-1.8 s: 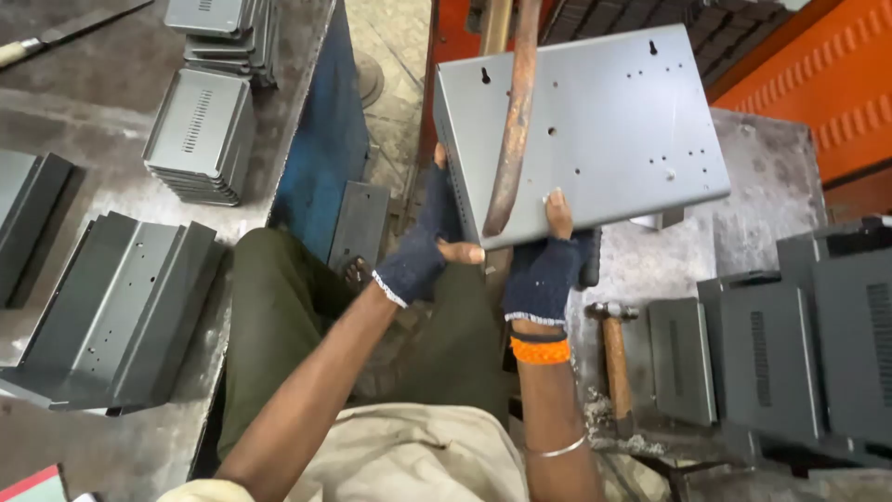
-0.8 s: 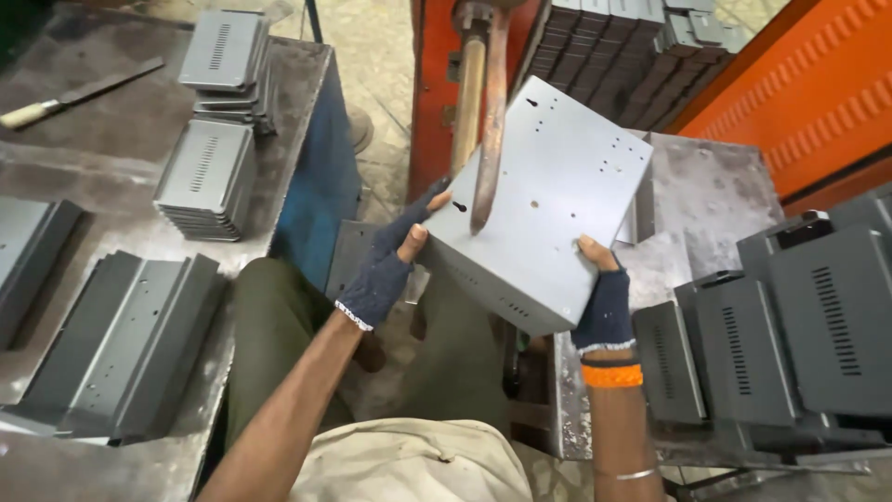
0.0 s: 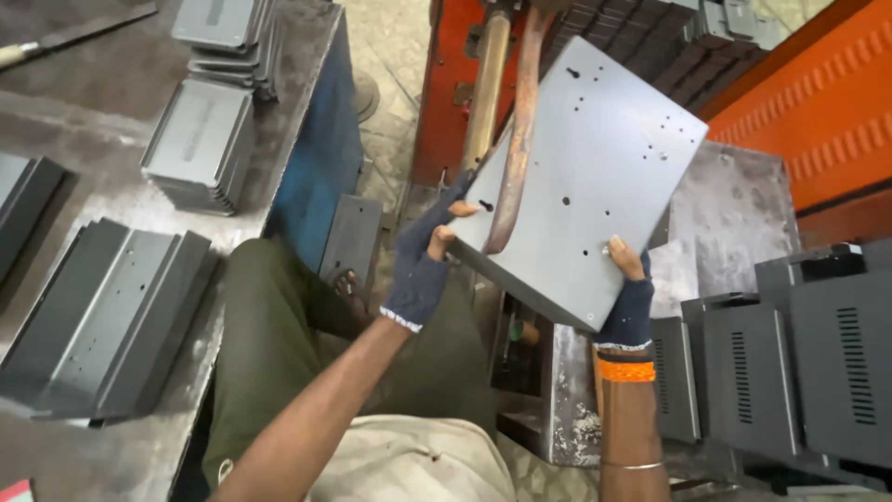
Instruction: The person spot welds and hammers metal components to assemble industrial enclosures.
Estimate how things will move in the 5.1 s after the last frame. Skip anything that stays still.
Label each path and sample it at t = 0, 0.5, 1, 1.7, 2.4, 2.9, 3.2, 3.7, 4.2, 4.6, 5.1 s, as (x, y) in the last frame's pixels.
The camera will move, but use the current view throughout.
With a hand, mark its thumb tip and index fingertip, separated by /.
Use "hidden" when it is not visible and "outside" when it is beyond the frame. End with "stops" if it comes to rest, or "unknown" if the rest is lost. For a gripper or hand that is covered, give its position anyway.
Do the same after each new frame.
grey sheet-metal enclosure with vented ends: (578, 184) (573, 179) (561, 163) (526, 169) (462, 147) (485, 146) (519, 229) (480, 280) (582, 243) stops
left hand: (447, 225)/(467, 212) (455, 233)/(468, 210) (467, 269)/(469, 228) (422, 258)/(400, 197) (362, 236)/(354, 187) (375, 224)/(367, 186) (464, 270)/(425, 221) (474, 227)/(448, 179) (477, 274)/(473, 202) (474, 277)/(469, 204) (469, 276)/(467, 208)
right hand: (616, 246)/(603, 231) (626, 226)/(606, 211) (624, 207)/(603, 197) (582, 225)/(570, 210) (519, 196)/(511, 176) (542, 198)/(527, 183) (584, 271)/(563, 252) (519, 219)/(517, 227) (536, 200)/(555, 230) (531, 201)/(548, 230) (526, 211)/(542, 235)

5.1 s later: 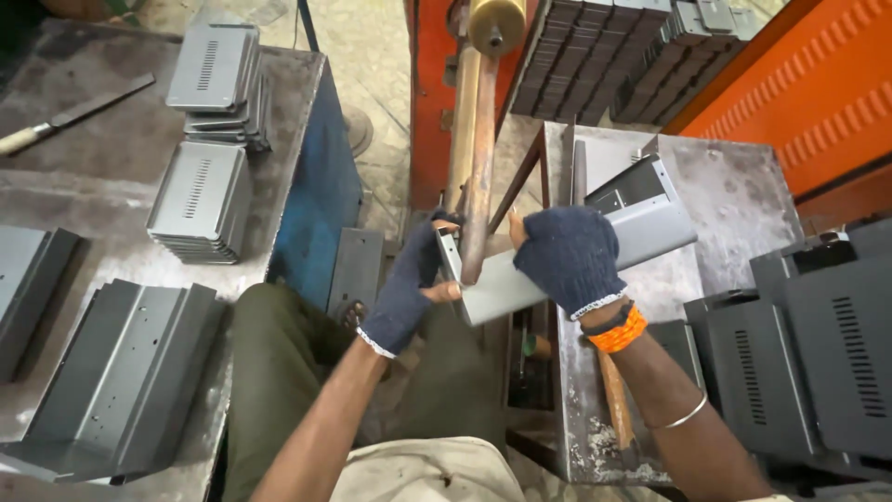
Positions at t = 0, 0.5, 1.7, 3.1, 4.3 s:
grey sheet-metal enclosure with vented ends: (564, 248) (556, 239) (459, 362) (363, 205) (362, 212)
left hand: (461, 293)/(453, 228) (463, 269)/(447, 216) (286, 284)/(357, 261) (442, 209)/(416, 217) (449, 217)/(426, 222)
right hand: (509, 225)/(528, 246) (506, 203)/(526, 226) (531, 327)/(525, 350) (462, 291)/(493, 222) (474, 285)/(491, 232)

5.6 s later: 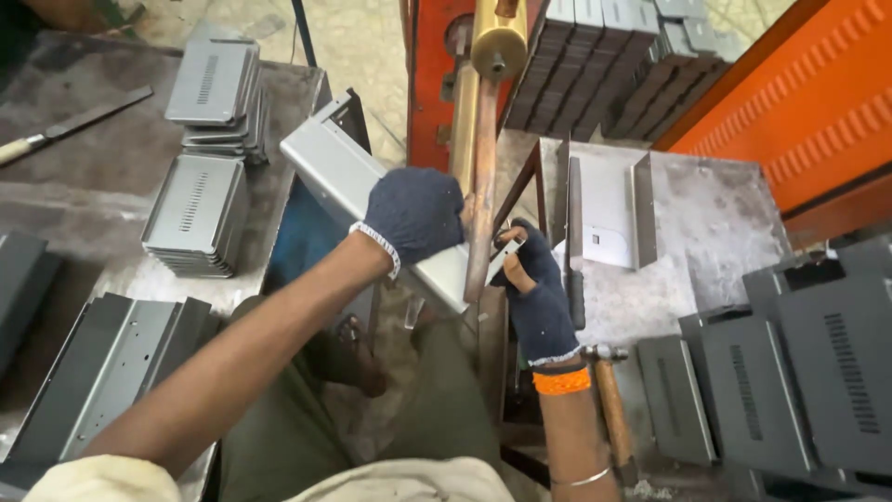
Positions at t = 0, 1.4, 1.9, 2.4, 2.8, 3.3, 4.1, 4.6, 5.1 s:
grey sheet-metal enclosure with vented ends: (390, 209) (624, 459) outside outside outside outside outside hidden hidden
grey bent metal chassis with holes: (111, 370) (111, 370) (111, 370) (111, 370) (111, 370) (111, 370) (111, 370) (111, 370) (143, 374)
left hand: (461, 222)/(441, 219) outside outside outside outside outside (450, 314)/(433, 284) (160, 369)/(75, 354) (167, 403)/(114, 388)
right hand: (505, 256)/(505, 236) outside outside outside outside outside (480, 327)/(492, 297) (328, 333)/(331, 301) (241, 354)/(237, 304)

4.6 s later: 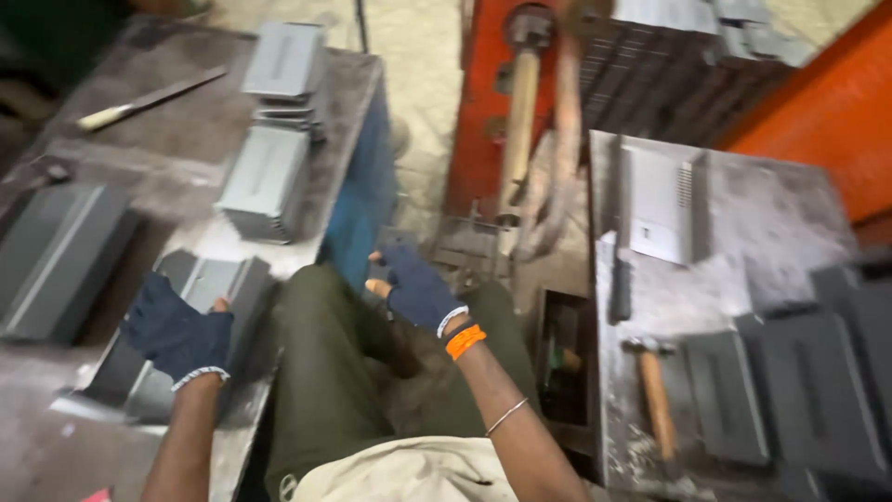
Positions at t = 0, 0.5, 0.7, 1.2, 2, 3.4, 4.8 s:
grey bent metal chassis with holes: (174, 335) (202, 304) (186, 298) (379, 139) (425, 167) (753, 242) (625, 233)
small grey vented metal panel: (263, 169) (263, 169) (263, 169) (268, 145) (326, 187) (429, 227) (457, 254)
left hand: (220, 301)/(155, 276) (225, 330)/(183, 310) (225, 339)/(190, 292) (266, 143)/(252, 128) (303, 206)/(320, 196) (435, 228)/(458, 222) (463, 249)/(498, 251)
right hand: (370, 287)/(375, 259) (295, 289)/(296, 244) (265, 302)/(228, 243) (383, 213)/(434, 185) (412, 228)/(461, 216) (709, 293)/(700, 252) (577, 300)/(590, 284)

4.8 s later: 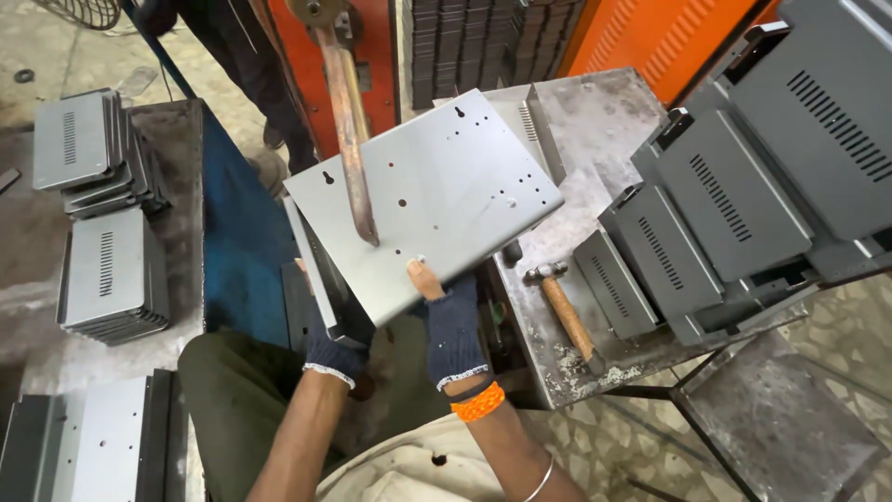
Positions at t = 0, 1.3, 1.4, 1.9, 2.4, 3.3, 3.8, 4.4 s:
grey bent metal chassis with holes: (425, 195) (430, 198) (428, 201) (430, 188) (431, 161) (437, 151) (437, 148) (449, 141)
small grey vented metal panel: (315, 272) (332, 263) hidden hidden hidden hidden hidden hidden
left hand: (319, 265)/(358, 251) (306, 249)/(357, 232) (308, 248)/(360, 231) (370, 300)/(332, 234) (393, 281)/(330, 205) (394, 268)/(333, 188) (390, 261)/(330, 182) (393, 263)/(339, 183)
right hand: (414, 271)/(427, 250) (426, 275)/(422, 259) (427, 277)/(421, 261) (424, 263)/(420, 248) (425, 222)/(428, 207) (429, 213)/(424, 201) stops

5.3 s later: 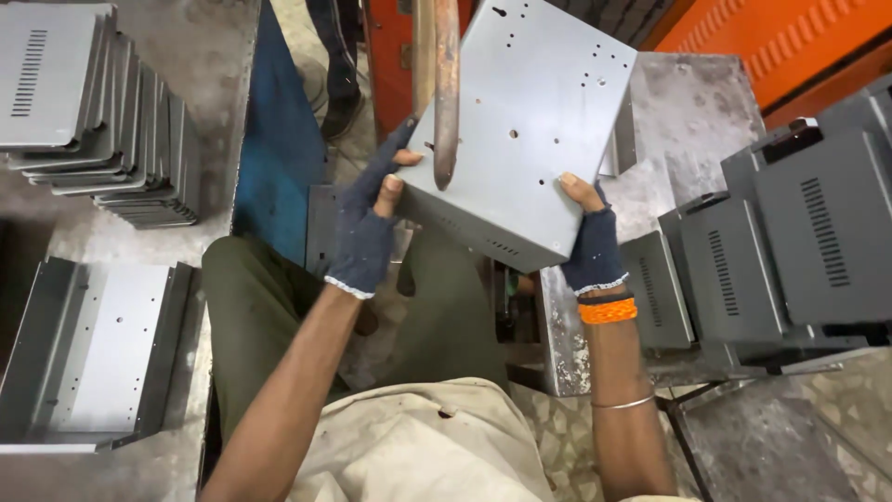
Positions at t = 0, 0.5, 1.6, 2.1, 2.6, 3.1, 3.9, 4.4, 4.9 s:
grey bent metal chassis with holes: (523, 128) (522, 120) (529, 118) (524, 92) (528, 102) (514, 108) (450, 90) (424, 92) (498, 168)
small grey vented metal panel: (481, 234) (481, 229) (484, 228) (504, 210) (514, 225) (487, 225) (428, 213) (391, 206) (427, 226)
left hand: (397, 176)/(415, 156) (401, 177)/(414, 159) (400, 172)/(417, 162) (419, 176)/(425, 149) (451, 202)/(418, 147) (411, 202)/(390, 152) (345, 187)/(335, 159) (325, 173)/(322, 182) (432, 206)/(415, 161)
right hand: (569, 182)/(548, 168) (571, 177)/(554, 166) (577, 178)/(565, 161) (587, 149)/(569, 143) (594, 147)/(574, 144) (572, 156)/(551, 138) (507, 156)/(493, 141) (484, 146)/(472, 129) (524, 209)/(499, 203)

